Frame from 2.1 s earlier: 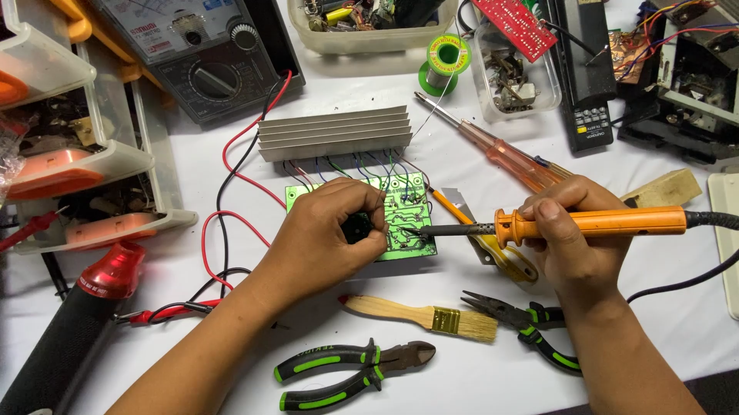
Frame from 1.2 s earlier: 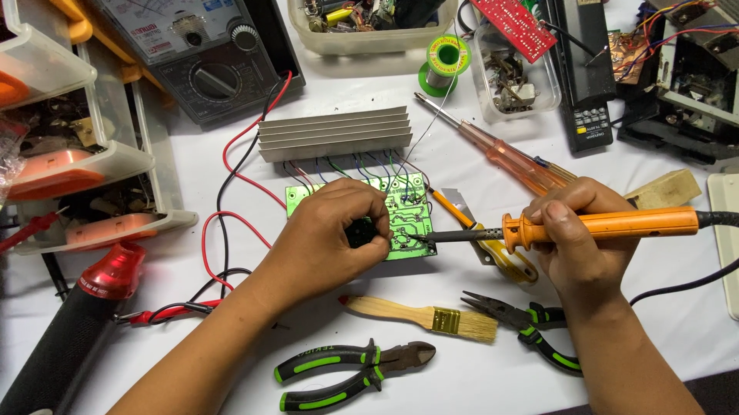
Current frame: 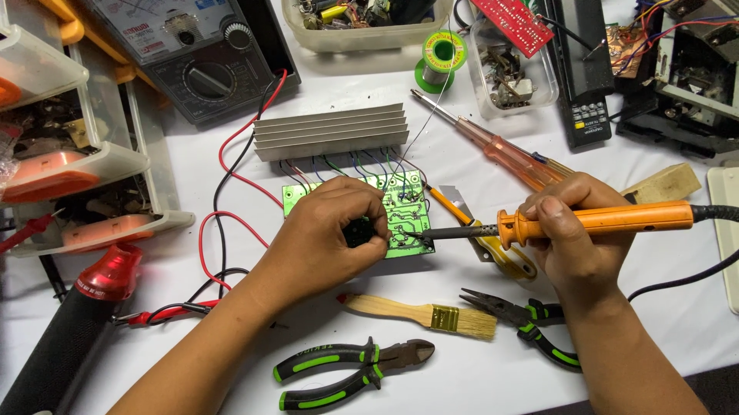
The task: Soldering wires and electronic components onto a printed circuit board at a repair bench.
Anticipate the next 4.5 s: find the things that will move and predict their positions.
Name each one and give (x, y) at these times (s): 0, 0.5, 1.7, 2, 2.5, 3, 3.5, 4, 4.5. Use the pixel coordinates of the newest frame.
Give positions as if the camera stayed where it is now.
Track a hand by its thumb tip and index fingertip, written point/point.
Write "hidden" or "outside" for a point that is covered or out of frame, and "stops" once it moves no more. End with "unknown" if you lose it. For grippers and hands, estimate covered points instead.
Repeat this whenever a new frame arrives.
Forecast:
piece of solder wire: (418, 134) (417, 136) (409, 119) stops

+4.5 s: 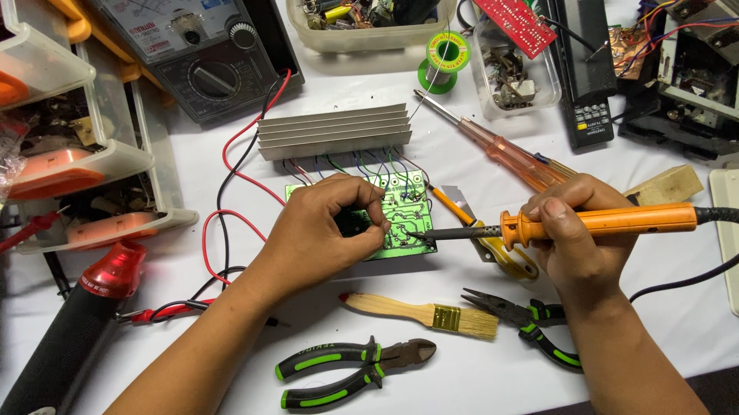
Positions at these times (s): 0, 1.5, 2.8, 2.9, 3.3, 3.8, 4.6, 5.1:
orange soldering iron: (560, 225) outside (678, 262) (672, 262) (669, 270) (667, 266) (671, 270) (664, 267)
piece of solder wire: (412, 119) (380, 86) (377, 92) (377, 92) (370, 92) (373, 91) (393, 33) outside
left hand: (374, 231)/(374, 228) (369, 212)/(347, 150) (358, 219)/(332, 149) (359, 221)/(333, 150) (357, 222)/(329, 152) (356, 221)/(331, 152) (366, 128)/(379, 47) (319, 62)/(334, 37)
right hand: (552, 203)/(547, 221) outside outside/(672, 310) outside/(673, 345) (671, 321)/(696, 292) (665, 309)/(687, 281) (668, 323)/(710, 293) (663, 309)/(691, 291)

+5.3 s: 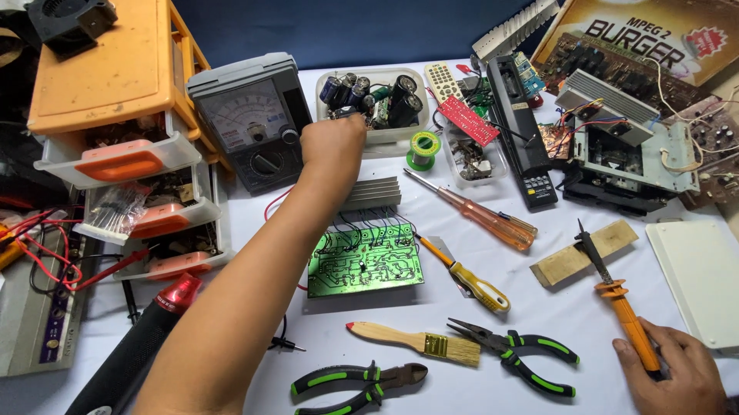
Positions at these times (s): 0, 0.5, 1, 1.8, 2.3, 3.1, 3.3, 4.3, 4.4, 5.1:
orange soldering iron: (617, 300) (617, 297) (587, 310) stops
piece of solder wire: (376, 88) (411, 64) (413, 69) hidden hidden hidden hidden hidden hidden hidden
left hand: (337, 147)/(350, 139) (385, 64)/(386, 60) (374, 100)/(398, 54) (264, 274)/(291, 216) (279, 335)/(297, 320) (299, 330)/(310, 312) (289, 327)/(302, 311) (303, 323)/(305, 311) stops
right hand: (619, 342)/(647, 320) (617, 343)/(649, 322) (620, 347)/(659, 316) (653, 324)/(681, 283) (411, 132)/(398, 137) (403, 104)/(390, 106) (384, 90)/(384, 95) (371, 71)/(373, 82) (379, 66)/(380, 75) (415, 88)/(391, 92)

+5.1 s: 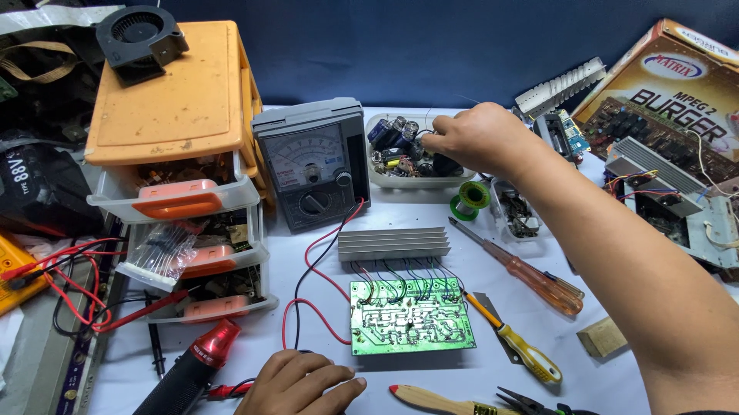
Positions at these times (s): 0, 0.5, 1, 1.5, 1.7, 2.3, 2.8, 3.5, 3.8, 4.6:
left hand: (358, 397)/(363, 380) (347, 394)/(359, 382) (332, 396)/(353, 381) (313, 391)/(354, 372) (318, 389)/(352, 371) (323, 387)/(351, 369) (323, 379)/(347, 362) (320, 379)/(345, 361) (309, 376)/(346, 362) (353, 379)/(372, 369)
right hand: (470, 140)/(447, 143) (459, 144)/(441, 144) (528, 146)/(476, 120) outside outside/(564, 372) (535, 356)/(555, 338) (548, 356)/(564, 343) (519, 344)/(518, 326) (528, 331)/(516, 315) (533, 336)/(534, 316)

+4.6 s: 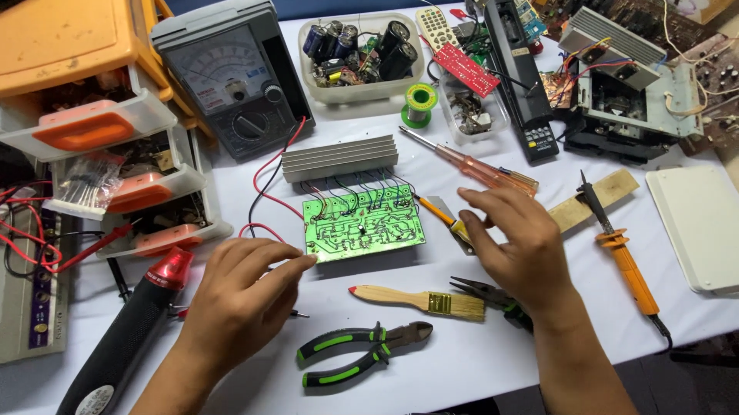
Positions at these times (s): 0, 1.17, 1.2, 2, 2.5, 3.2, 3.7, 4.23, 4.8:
orange soldering iron: (617, 249) (625, 252) (624, 251) (634, 218) (597, 201) (622, 196) (653, 191) (514, 227) (497, 222)
left hand: (295, 273)/(309, 262) (420, 203)/(418, 207) (421, 202)/(419, 205) (513, 359)/(546, 310) (612, 238)/(619, 181) (651, 263)/(655, 186) (412, 298)/(433, 267) (323, 263)/(327, 233) (320, 266)/(322, 247)
right hand: (466, 214)/(464, 193) (620, 293)/(639, 273) (619, 292)/(637, 273) (629, 242)/(649, 228) (605, 242)/(671, 227) (647, 242)/(674, 209) (651, 195)/(665, 181) (519, 228)/(522, 223) (508, 225)/(508, 226)

